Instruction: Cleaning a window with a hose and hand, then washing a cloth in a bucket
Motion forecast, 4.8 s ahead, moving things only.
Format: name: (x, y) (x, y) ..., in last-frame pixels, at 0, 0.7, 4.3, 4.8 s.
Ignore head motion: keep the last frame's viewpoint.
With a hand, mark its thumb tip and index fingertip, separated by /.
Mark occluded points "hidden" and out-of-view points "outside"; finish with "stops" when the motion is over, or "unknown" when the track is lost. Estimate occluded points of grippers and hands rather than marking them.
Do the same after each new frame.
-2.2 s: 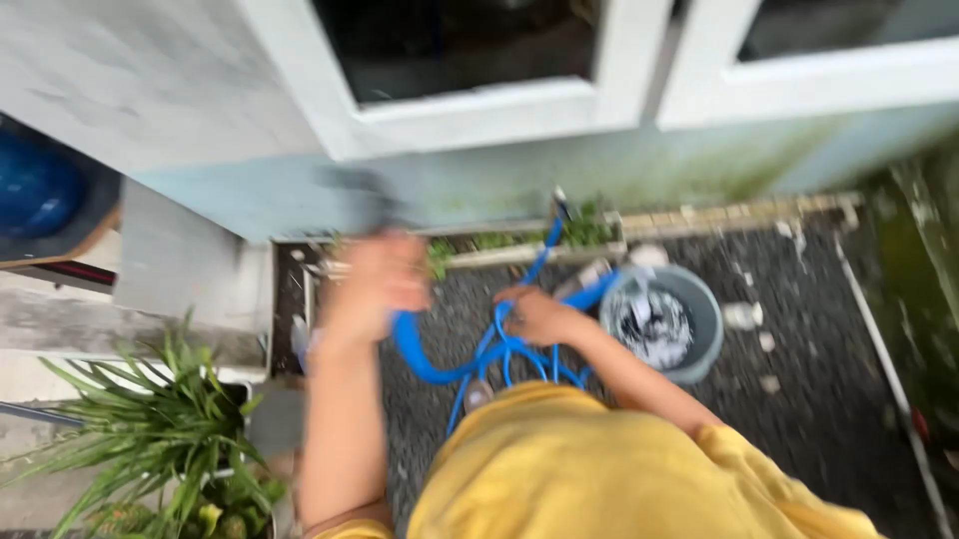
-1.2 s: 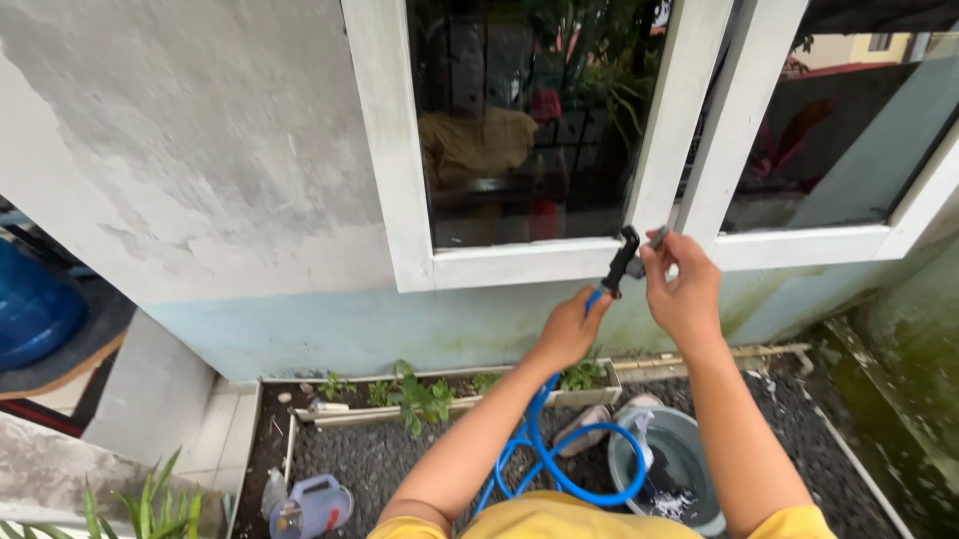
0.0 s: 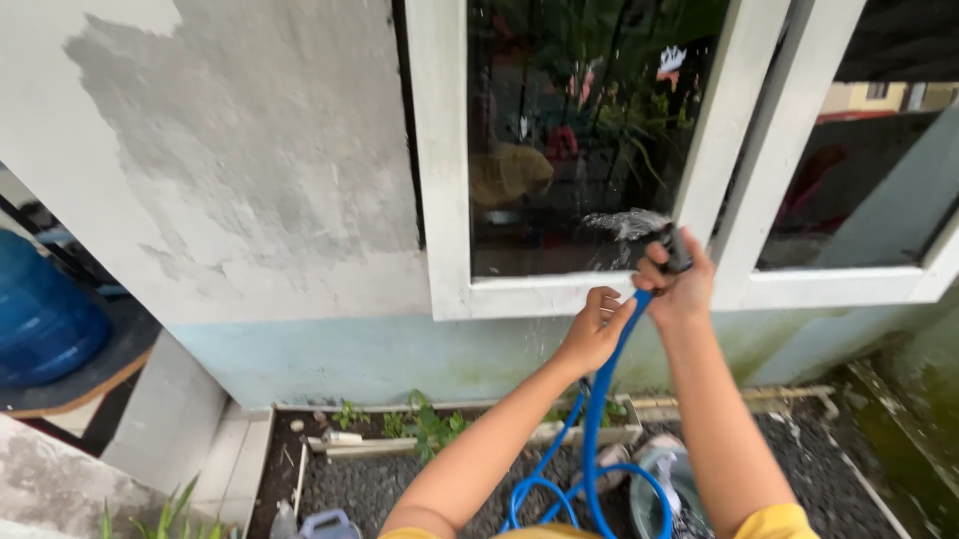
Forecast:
blue garden hose with black spray nozzle: (602, 382) (754, 251) hidden (663, 369)
left hand: (629, 301)/(619, 316) (562, 283)/(549, 269) unknown
right hand: (693, 226)/(668, 231) outside/(894, 7) unknown

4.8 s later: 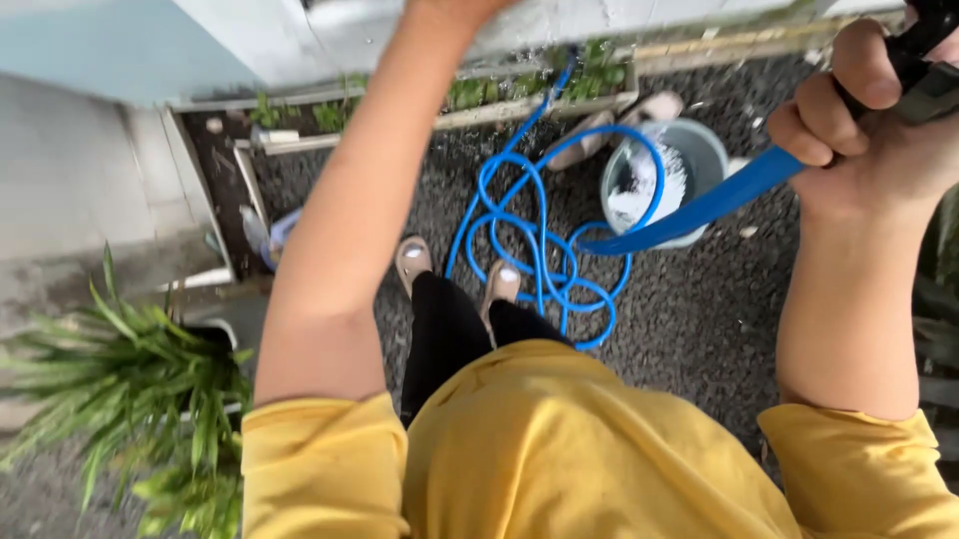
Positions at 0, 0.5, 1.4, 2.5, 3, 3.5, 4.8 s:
blue garden hose with black spray nozzle: (719, 199) (705, 199) (229, 169) (629, 227) (805, 168) hidden hidden
right hand: (939, 35)/(910, 36) outside unknown

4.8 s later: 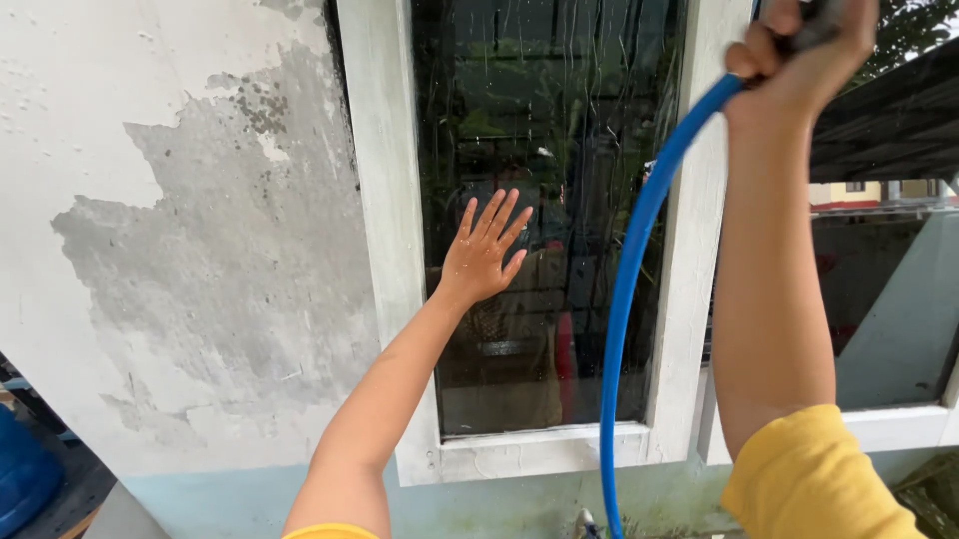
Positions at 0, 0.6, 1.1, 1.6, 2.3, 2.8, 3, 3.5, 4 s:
blue garden hose with black spray nozzle: (640, 225) (544, 224) (560, 258) (615, 391) (648, 460) (675, 411) (653, 456) (615, 520) (521, 460)
left hand: (528, 251)/(532, 208) (520, 253)/(523, 210) (522, 253)/(525, 211) (520, 265)/(526, 226) (605, 238)/(606, 199) (636, 157)/(631, 144) (642, 303)/(653, 264) (611, 360)/(629, 324) (486, 317)/(468, 280)
right hand: outside/(801, 0) outside/(630, 7) (647, 56)/(621, 71) (681, 221)/(662, 241) (719, 330)/(709, 343) (758, 293)/(752, 308) (728, 347)/(720, 358) (651, 384)/(645, 388) (551, 334)/(542, 334)

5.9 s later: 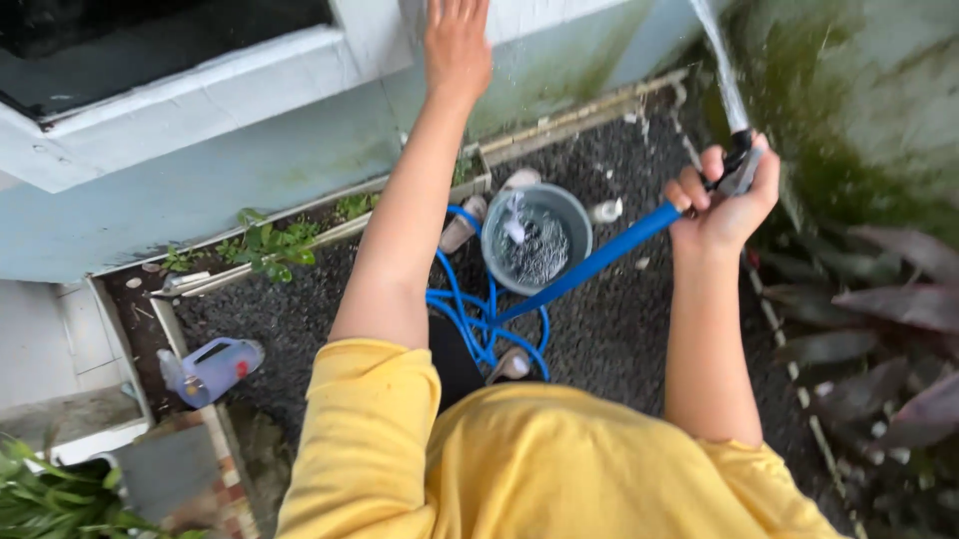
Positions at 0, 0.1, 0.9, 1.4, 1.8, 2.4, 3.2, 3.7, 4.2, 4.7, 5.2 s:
blue garden hose with black spray nozzle: (607, 255) (613, 246) (667, 175) (667, 10) outside outside outside outside outside outside outside
left hand: (489, 23)/outside (484, 30)/outside (520, 18)/outside outside outside outside outside outside outside outside outside
right hand: (758, 140)/(724, 164) (758, 135)/(730, 150) outside outside outside outside unknown

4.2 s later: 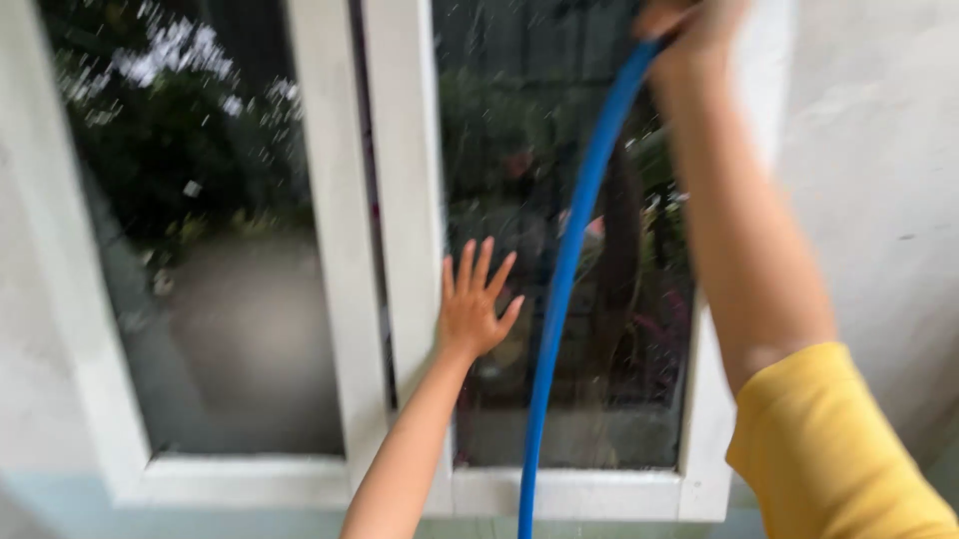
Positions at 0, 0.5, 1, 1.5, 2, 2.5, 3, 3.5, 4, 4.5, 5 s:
blue garden hose with black spray nozzle: (578, 217) (593, 212) (604, 296) (760, 349) (781, 420) outside outside outside outside outside outside
left hand: (524, 301)/(515, 256) (520, 293)/(513, 250) (535, 350)/(541, 311) (590, 236)/(569, 191) (765, 209)/(752, 152) (704, 420)/(736, 394) (596, 494)/(607, 451) (482, 464)/(466, 425) (470, 439)/(443, 407) outside (495, 477)/(495, 452)
right hand: outside outside (652, 87)/(627, 98) (873, 148)/(858, 170) (875, 254)/(848, 258) (819, 415)/(805, 417) (751, 479)/(744, 480) (591, 460)/(581, 459) (574, 440)/(563, 436) (631, 461)/(634, 465) (666, 523)/(658, 523)

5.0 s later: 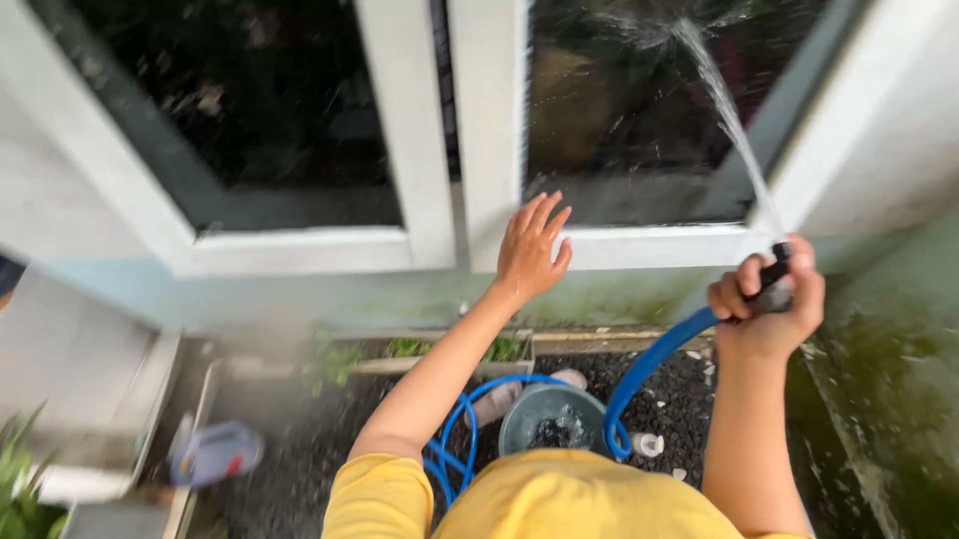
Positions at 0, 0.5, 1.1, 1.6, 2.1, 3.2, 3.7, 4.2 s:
blue garden hose with black spray nozzle: (650, 361) (728, 257) (788, 61) (822, 61) (851, 61) hidden hidden (417, 368)
left hand: (565, 238)/(565, 215) outside outside outside outside (324, 292)/(317, 297) unknown
right hand: (789, 263)/(775, 264) (928, 50)/(881, 90) outside unknown

